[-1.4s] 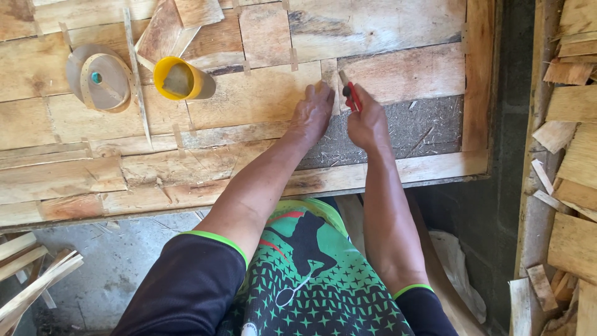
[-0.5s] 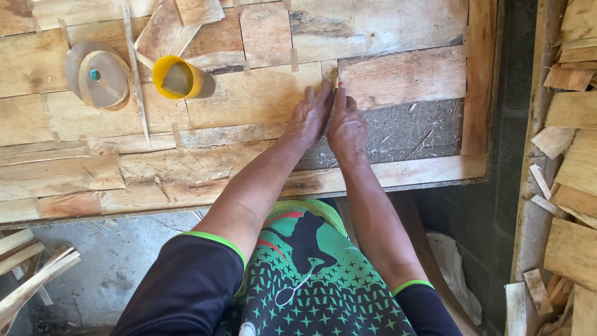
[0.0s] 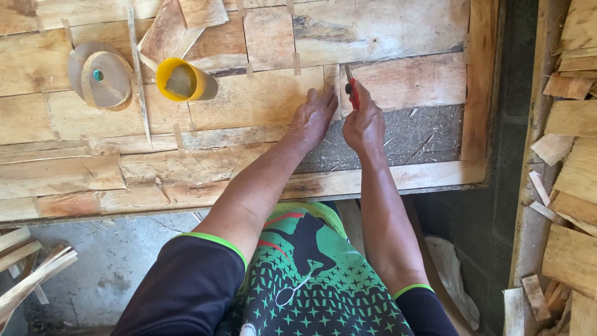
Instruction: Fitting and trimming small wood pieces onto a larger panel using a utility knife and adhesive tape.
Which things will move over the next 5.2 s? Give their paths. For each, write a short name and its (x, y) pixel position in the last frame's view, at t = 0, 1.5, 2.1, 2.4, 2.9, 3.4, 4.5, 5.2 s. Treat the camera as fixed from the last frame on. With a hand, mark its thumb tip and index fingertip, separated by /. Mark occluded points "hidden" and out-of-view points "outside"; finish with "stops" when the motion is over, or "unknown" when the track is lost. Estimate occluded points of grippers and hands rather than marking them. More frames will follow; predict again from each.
red utility knife: (352, 90) (357, 59) (360, 71) (363, 79) (362, 80) (363, 81) (352, 119) (348, 120)
small rectangular veneer piece: (331, 81) (333, 86) (333, 83) (333, 80) (332, 103) stops
left hand: (322, 113)/(335, 97) (322, 116)/(335, 97) (321, 108)/(334, 99) (321, 109)/(334, 98) (328, 98)/(337, 93) (324, 111)/(333, 89) (329, 113)/(348, 89) (325, 114)/(345, 90)
right hand: (361, 111)/(357, 77) (356, 86)/(347, 61) (357, 105)/(352, 77) (346, 111)/(355, 79) (344, 117)/(354, 83) (346, 119)/(355, 83) (378, 118)/(359, 112) (372, 121)/(357, 114)

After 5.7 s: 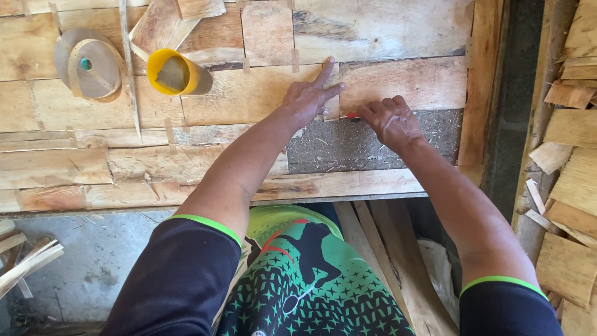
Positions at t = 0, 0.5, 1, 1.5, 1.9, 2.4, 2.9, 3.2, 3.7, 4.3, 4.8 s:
red utility knife: (351, 116) (382, 126) (356, 107) (377, 125) (426, 141) (420, 105) (425, 109) (426, 149) (468, 199) (460, 217) (409, 147)
small rectangular veneer piece: (332, 99) (334, 99) (329, 95) (330, 95) (332, 96) (329, 95) (328, 95) (330, 93) (329, 92) (325, 80) (325, 80)
thin wood sliver: hidden hidden (337, 98) (364, 95) (385, 92) (412, 90) (415, 94) (413, 137) (465, 179) hidden hidden
left hand: (318, 110)/(343, 88) (320, 109)/(345, 84) (318, 110)/(330, 68) (321, 111)/(330, 67) (324, 110)/(332, 69) (325, 112)/(342, 80) (326, 107)/(333, 63) (324, 105)/(332, 64) (326, 104)/(335, 70) (310, 105)/(315, 84) (265, 176)/(267, 169)
right hand: (376, 119)/(365, 112) (405, 124)/(381, 116) (337, 114)/(350, 123) (365, 129)/(368, 131) (413, 142)/(415, 146) (410, 110)/(414, 116) (413, 120)/(417, 122) (415, 157)/(419, 158) (457, 198)/(459, 203) (447, 217)/(453, 215) (398, 149)/(408, 149)

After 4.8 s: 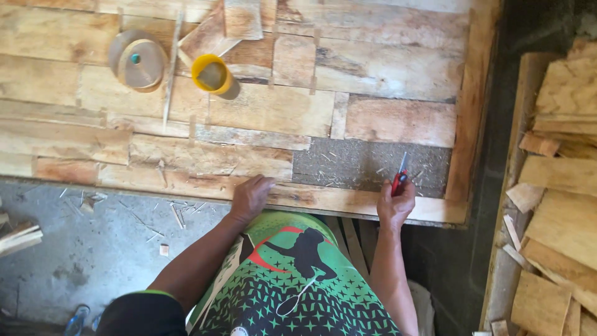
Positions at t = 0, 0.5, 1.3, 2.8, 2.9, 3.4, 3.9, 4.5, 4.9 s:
red utility knife: (399, 180) (344, 157) (270, 173) (186, 122) (188, 123) (193, 130) (198, 134) (217, 137) (215, 138)
roll of brown tape: (137, 59) (137, 59) (111, 63) stops
strip of brown tape: hidden hidden hidden (148, 139) (150, 142) (156, 149) (155, 152) (131, 132) (153, 130)
left hand: (270, 187)/(273, 182) (205, 174)/(201, 176) (119, 72)/(119, 69) (147, 132)/(151, 111) (150, 133)/(154, 113) (159, 136)/(161, 117) (157, 141)/(160, 121) (132, 128)/(129, 122) (146, 129)/(143, 123)
right hand: (390, 181)/(398, 182) (332, 169)/(340, 161) (242, 184)/(250, 172) (169, 133)/(158, 119) (170, 130)/(161, 118) (175, 137)/(176, 128) (179, 137)/(181, 132) (193, 143)/(199, 133) (158, 130)/(160, 139)

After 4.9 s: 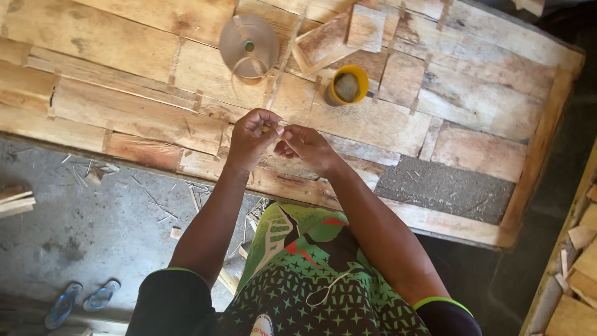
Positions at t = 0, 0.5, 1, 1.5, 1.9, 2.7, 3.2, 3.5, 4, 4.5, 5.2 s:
red utility knife: (285, 142) (299, 152) stops
strip of brown tape: (282, 131) (298, 122) (318, 93) (319, 84) (329, 89) (332, 86) (339, 92) (350, 88) (336, 87) (325, 81) (317, 80)
left hand: (280, 129)/(278, 122) (293, 116)/(274, 85) (307, 86)/(291, 63) (330, 86)/(280, 80) (335, 89)/(292, 86) (328, 81)/(299, 83) (336, 82)/(297, 90) (326, 80)/(294, 89) (322, 79)/(305, 64) (319, 78)/(301, 62) (302, 73)/(284, 66)
right hand: (287, 131)/(276, 138) (306, 127)/(305, 129) (334, 103)/(332, 101) (342, 93)/(354, 81) (345, 97)/(359, 86) (350, 88)/(360, 77) (353, 98)/(365, 86) (365, 96)/(376, 85) (354, 91)/(369, 80) (327, 120)/(324, 78) (337, 117)/(339, 75)

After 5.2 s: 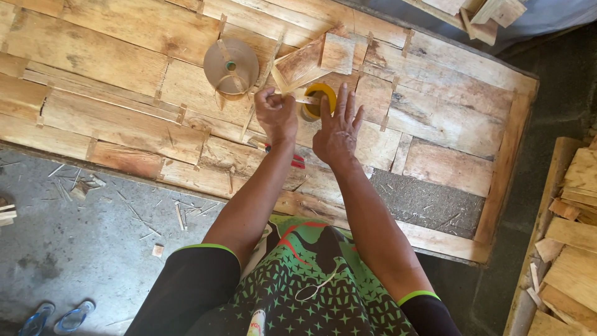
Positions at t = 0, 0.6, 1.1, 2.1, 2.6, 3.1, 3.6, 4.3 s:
red utility knife: (294, 160) (278, 150) (292, 163) (409, 203) stops
strip of brown tape: (304, 99) (225, 136) (253, 157) (401, 185) (416, 153) (410, 141) stops
left hand: (291, 92)/(274, 86) (222, 126)/(193, 115) (250, 142)/(231, 130) (408, 177)/(403, 165) (416, 156)/(405, 147) (407, 141)/(396, 141) (408, 139)/(395, 142) (412, 139)/(401, 143)
right hand: (323, 132)/(324, 94) (289, 160)/(287, 144) (311, 170)/(307, 160) (427, 177)/(426, 167) (427, 152)/(428, 143) (416, 132)/(422, 123) (417, 131)/(423, 121) (411, 130)/(424, 119)

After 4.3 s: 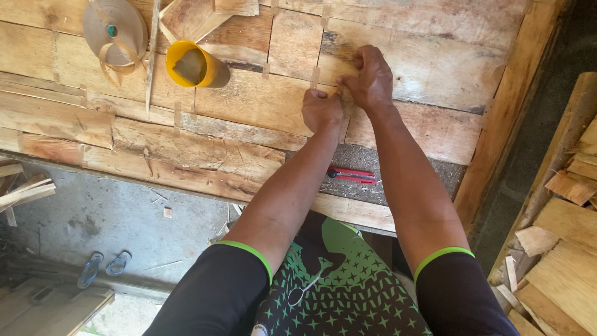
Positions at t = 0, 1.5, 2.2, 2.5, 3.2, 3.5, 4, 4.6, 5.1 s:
red utility knife: (350, 175) (336, 176) (380, 139) (368, 96) (360, 91) (359, 91) (365, 137) (357, 175) (357, 175)
strip of brown tape: (340, 91) (337, 99) (336, 102) (335, 101) (330, 99) (329, 100) (328, 103) (343, 114) (348, 108)
left hand: (340, 92)/(326, 98) (334, 100)/(324, 96) (333, 104)/(324, 98) (332, 102)/(325, 96) (332, 100)/(326, 93) (333, 101)/(325, 94) (326, 97)/(319, 93) (343, 113)/(336, 99) (350, 113)/(340, 99)
right hand: (339, 79)/(355, 61) (344, 173)/(346, 157) (388, 148)/(395, 148) (380, 109)/(387, 96) (375, 98)/(375, 90) (378, 93)/(374, 87) (381, 129)/(374, 132) (371, 126)/(366, 122) (354, 111)/(358, 109)

